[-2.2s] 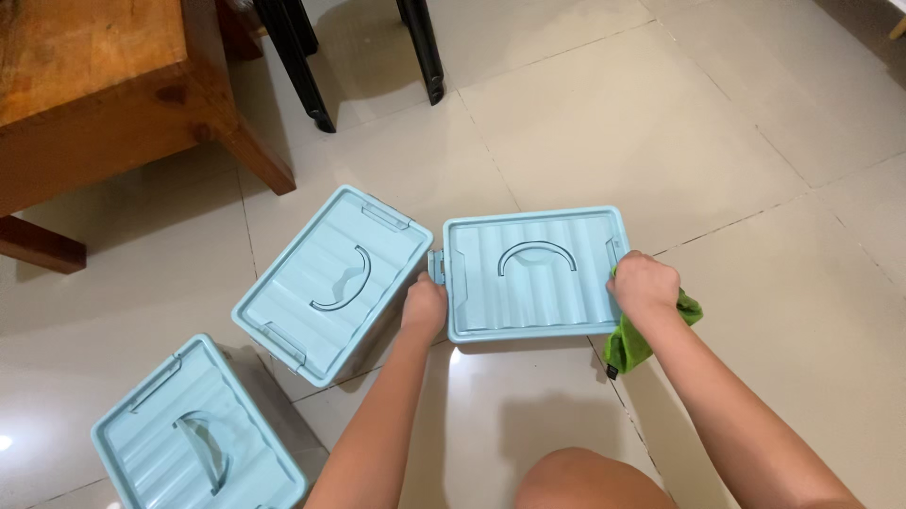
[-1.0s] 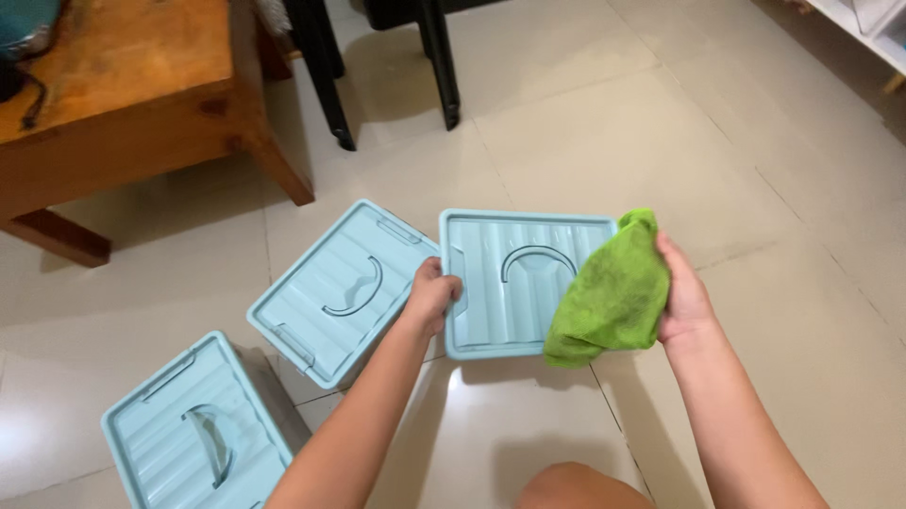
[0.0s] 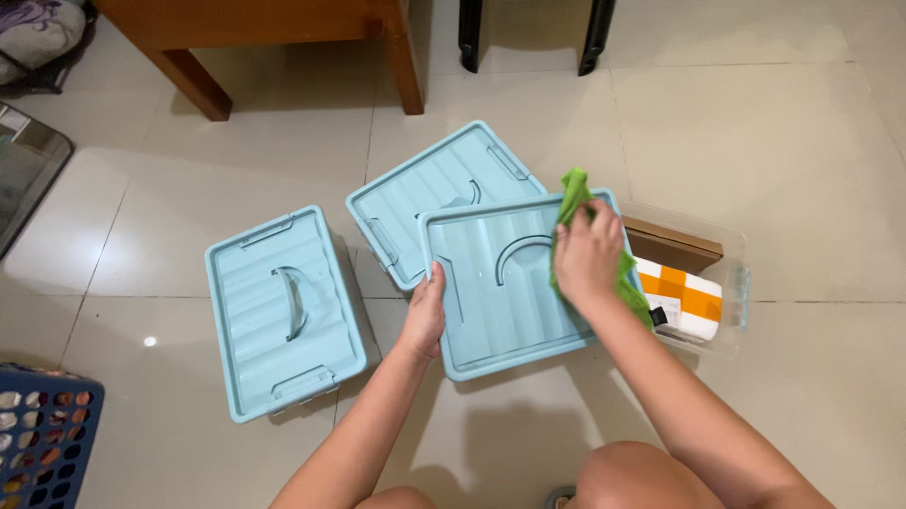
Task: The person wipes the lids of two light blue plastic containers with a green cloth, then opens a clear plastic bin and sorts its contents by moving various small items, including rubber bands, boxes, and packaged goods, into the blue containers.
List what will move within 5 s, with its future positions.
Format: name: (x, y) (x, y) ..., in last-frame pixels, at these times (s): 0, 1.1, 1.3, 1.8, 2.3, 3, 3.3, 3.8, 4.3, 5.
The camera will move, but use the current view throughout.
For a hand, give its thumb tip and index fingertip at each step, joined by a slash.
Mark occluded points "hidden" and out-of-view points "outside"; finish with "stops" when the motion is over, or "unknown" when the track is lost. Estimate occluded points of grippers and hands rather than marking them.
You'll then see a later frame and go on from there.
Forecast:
green cloth: (595, 247) (546, 251) (581, 247) (590, 250) (528, 272) (534, 274) (532, 263) (535, 291) (529, 279) (575, 226)
light blue plastic lid: (527, 283) (540, 279) (534, 276) (534, 285) (503, 267) (524, 282) (539, 291) (509, 281) (485, 247) (443, 240)
left hand: (434, 265)/(454, 261) (423, 264)/(454, 263) (426, 265)/(454, 263) (428, 261)/(453, 262) (396, 257)/(427, 258) (413, 258)/(450, 258) (425, 258)/(457, 266) (388, 256)/(425, 251) (367, 254)/(408, 245) (332, 253)/(367, 239)
right hand: (560, 227)/(579, 206) (452, 235)/(444, 215) (514, 225)/(507, 205) (526, 231)/(522, 215) (453, 309)/(433, 288) (454, 284)/(445, 237) (452, 268)/(439, 222) (461, 326)/(435, 309) (458, 356)/(446, 352) (561, 271)/(552, 262)

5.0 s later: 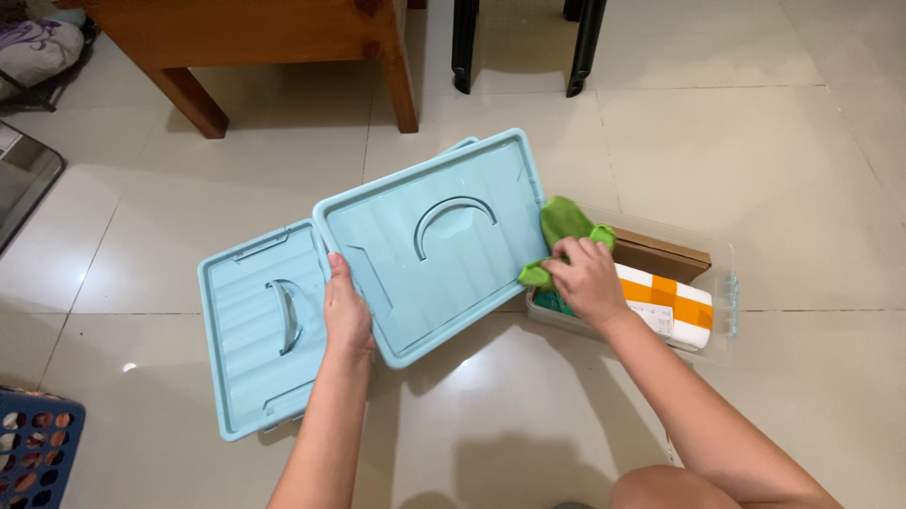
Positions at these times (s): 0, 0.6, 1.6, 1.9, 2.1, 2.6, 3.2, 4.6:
green cloth: (565, 230) (571, 236) (593, 262) (531, 244) (515, 252) (523, 267) (522, 286) (488, 259)
light blue plastic lid: (439, 245) (447, 253) (451, 261) (473, 267) (483, 270) (459, 256) (463, 243) (483, 279)
left hand: (332, 256)/(365, 244) (335, 254)/(370, 255) (347, 270)/(377, 264) (364, 266)/(402, 262) (373, 266)/(410, 259) (367, 265)/(400, 266) (371, 268)/(400, 275) (392, 270)/(423, 276)
right hand: (552, 274)/(543, 266) (576, 246)/(555, 231) (630, 202)/(612, 183) (519, 232)/(548, 182) (495, 253)/(502, 205) (536, 253)/(523, 227) (531, 248)/(499, 231) (491, 288)/(483, 263)

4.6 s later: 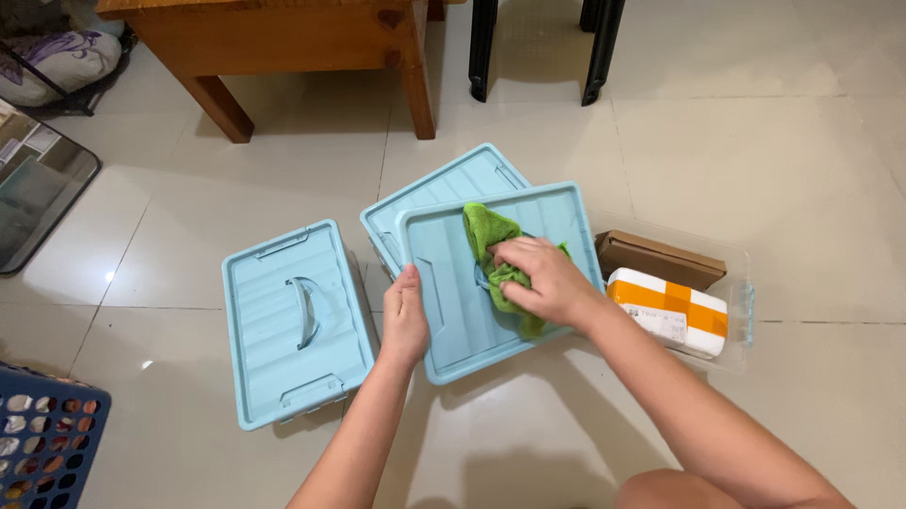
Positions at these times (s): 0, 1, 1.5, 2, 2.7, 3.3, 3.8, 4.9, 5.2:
green cloth: (504, 259) (523, 256) (600, 238) (584, 236) (527, 237) (659, 255) (554, 298) (511, 206) (454, 271)
light blue plastic lid: (498, 280) (501, 266) (518, 278) (512, 284) (528, 295) (505, 218) (519, 239) (513, 307) (481, 250)
left hand: (410, 269)/(440, 276) (408, 269)/(437, 276) (419, 271)/(441, 292) (407, 266)/(439, 267) (421, 271)/(449, 276) (432, 288)/(432, 265) (514, 379)/(512, 320) (459, 287)/(461, 263) (415, 270)/(413, 246)
right hand: (506, 287)/(499, 263) (545, 252)/(550, 243) (585, 221)/(606, 205) (573, 217)/(592, 205) (504, 252)/(514, 243) (684, 214)/(664, 224) (580, 242)/(573, 250) (470, 242)/(497, 182) (440, 331)/(429, 279)

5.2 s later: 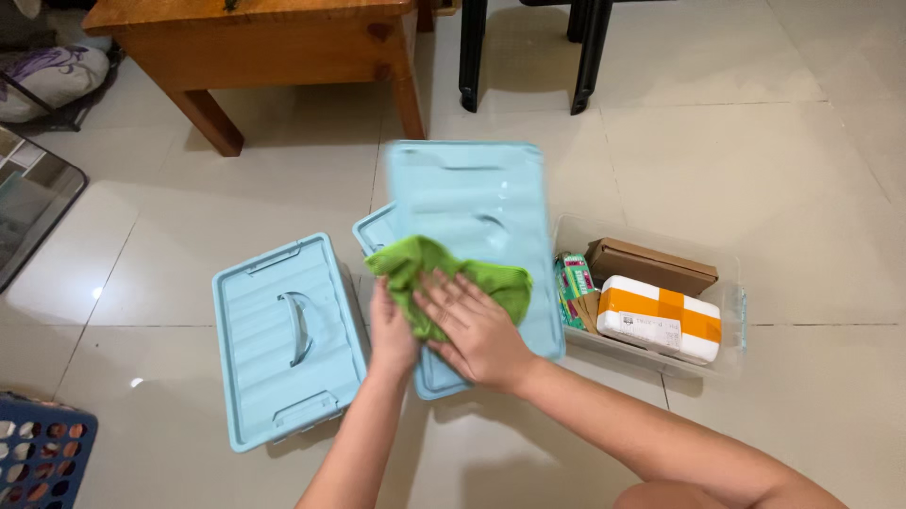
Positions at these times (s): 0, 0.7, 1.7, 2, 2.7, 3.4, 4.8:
green cloth: (446, 283) (612, 296) (646, 418) (635, 418) stops
light blue plastic lid: (471, 262) (482, 172) (427, 208) stops
clear plastic bin: (648, 301) (648, 301) (648, 301) (651, 277) (562, 312) (490, 325) (493, 320)
white package with orange tape: (658, 320) (658, 320) (658, 320) (658, 320) (620, 293) (517, 319) (617, 312)
flat brown cardboard box: (653, 266) (653, 266) (653, 266) (653, 266) (653, 266) (653, 266) (505, 299)
left hand: (406, 283)/(403, 259) (444, 228)/(458, 212) (544, 268)/(533, 233) (564, 279)/(552, 253) (478, 340)/(470, 316) (408, 359)/(401, 343) (459, 321)/(474, 293)
right hand: (432, 344)/(420, 292) (646, 260)/(618, 260) (615, 372)/(625, 373) (673, 374)/(665, 372) (597, 358)/(577, 285) (522, 349)/(508, 281) (617, 337)/(633, 283)

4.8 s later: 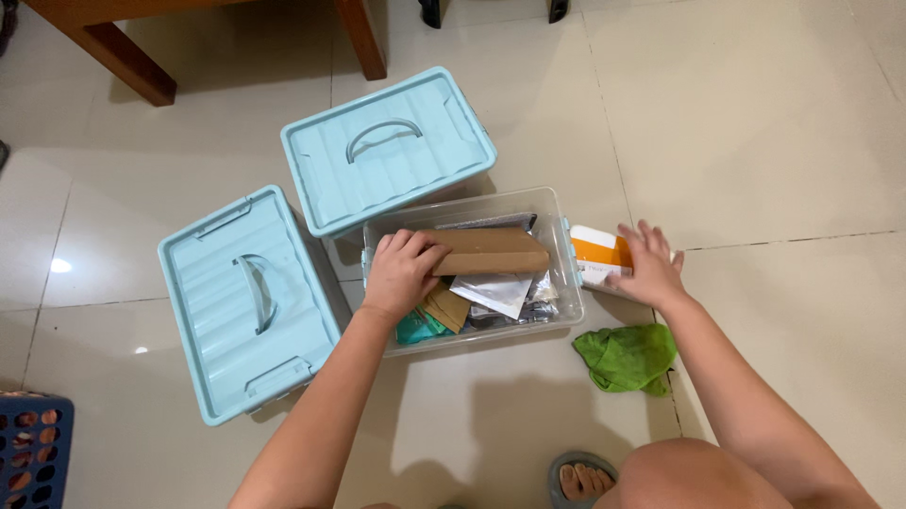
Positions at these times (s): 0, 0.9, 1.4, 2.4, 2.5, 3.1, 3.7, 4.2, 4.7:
white package with orange tape: (606, 260) (618, 285) stops
flat brown cardboard box: (481, 253) (511, 217) (641, 232) (577, 219) stops
white padded envelope: (495, 290) (495, 290) (495, 290) (495, 262) (483, 248) (650, 251) (620, 260) stops
dark phone case in plastic wrap: (488, 225) (488, 225) (488, 225) (488, 225) (488, 225) (488, 225) (488, 225) (450, 257) (453, 231)
bunch of green and brown packets: (443, 303) (443, 303) (443, 303) (436, 291) (436, 291) (434, 294) (428, 287) (398, 257) (384, 239)
left hand: (433, 280)/(446, 249) (462, 249)/(473, 234) (441, 274)/(439, 241) (433, 287)/(415, 254) (439, 292)/(411, 250) (452, 310)/(403, 263) (446, 307)/(393, 269) (413, 281)/(376, 240) (395, 260)/(357, 211)
right hand: (606, 280)/(623, 221) (581, 228)/(592, 202) (688, 261)/(704, 257) (500, 292)/(491, 264) (510, 269)/(503, 248) (683, 259)/(711, 252) (514, 279)/(504, 243) (509, 265)/(480, 234) (510, 237)/(505, 227)

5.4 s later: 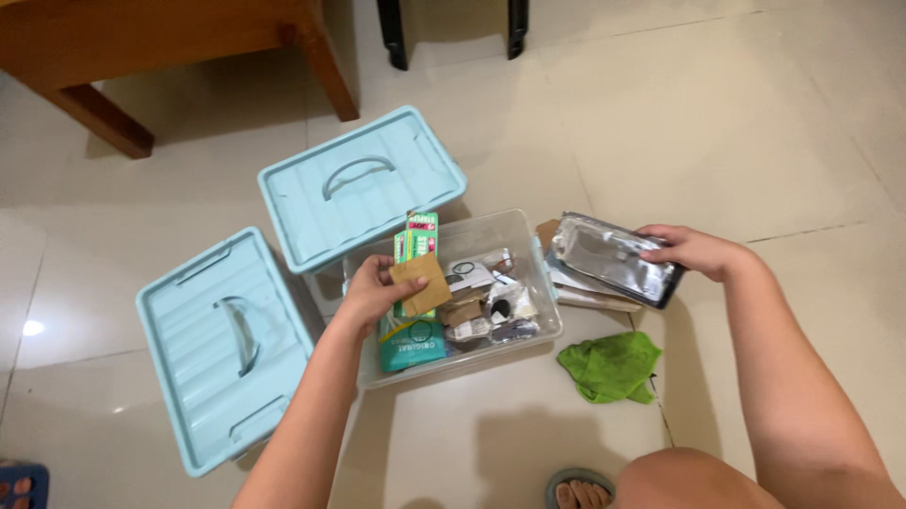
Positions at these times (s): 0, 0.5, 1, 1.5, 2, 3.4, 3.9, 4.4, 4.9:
dark phone case in plastic wrap: (617, 259) (600, 253) (606, 268) stops
bunch of green and brown packets: (419, 266) (466, 271) (536, 248) (607, 240) stops
white letter B in plastic wrap: (467, 277) (467, 277) (467, 277) (467, 277) (461, 274) (499, 273) (430, 278) (347, 286) (239, 338)
triangular set square: hidden hidden hidden hidden hidden hidden (475, 287) (448, 288) (461, 294)
left hand: (421, 281)/(400, 263) (466, 286)/(441, 270) (493, 299)/(457, 259) (451, 328)/(462, 323) (458, 305)/(466, 274) (417, 280)/(420, 241) (424, 286)/(415, 271) (338, 295)/(323, 276) (251, 353)/(192, 359)
right hand: (643, 258)/(631, 241) (583, 249)/(594, 229) (542, 264)/(544, 250) (613, 248)/(623, 226) (605, 225)/(625, 197) (509, 279)/(502, 255) (479, 263)/(458, 266) (471, 291)/(466, 278) (486, 295)/(479, 283)

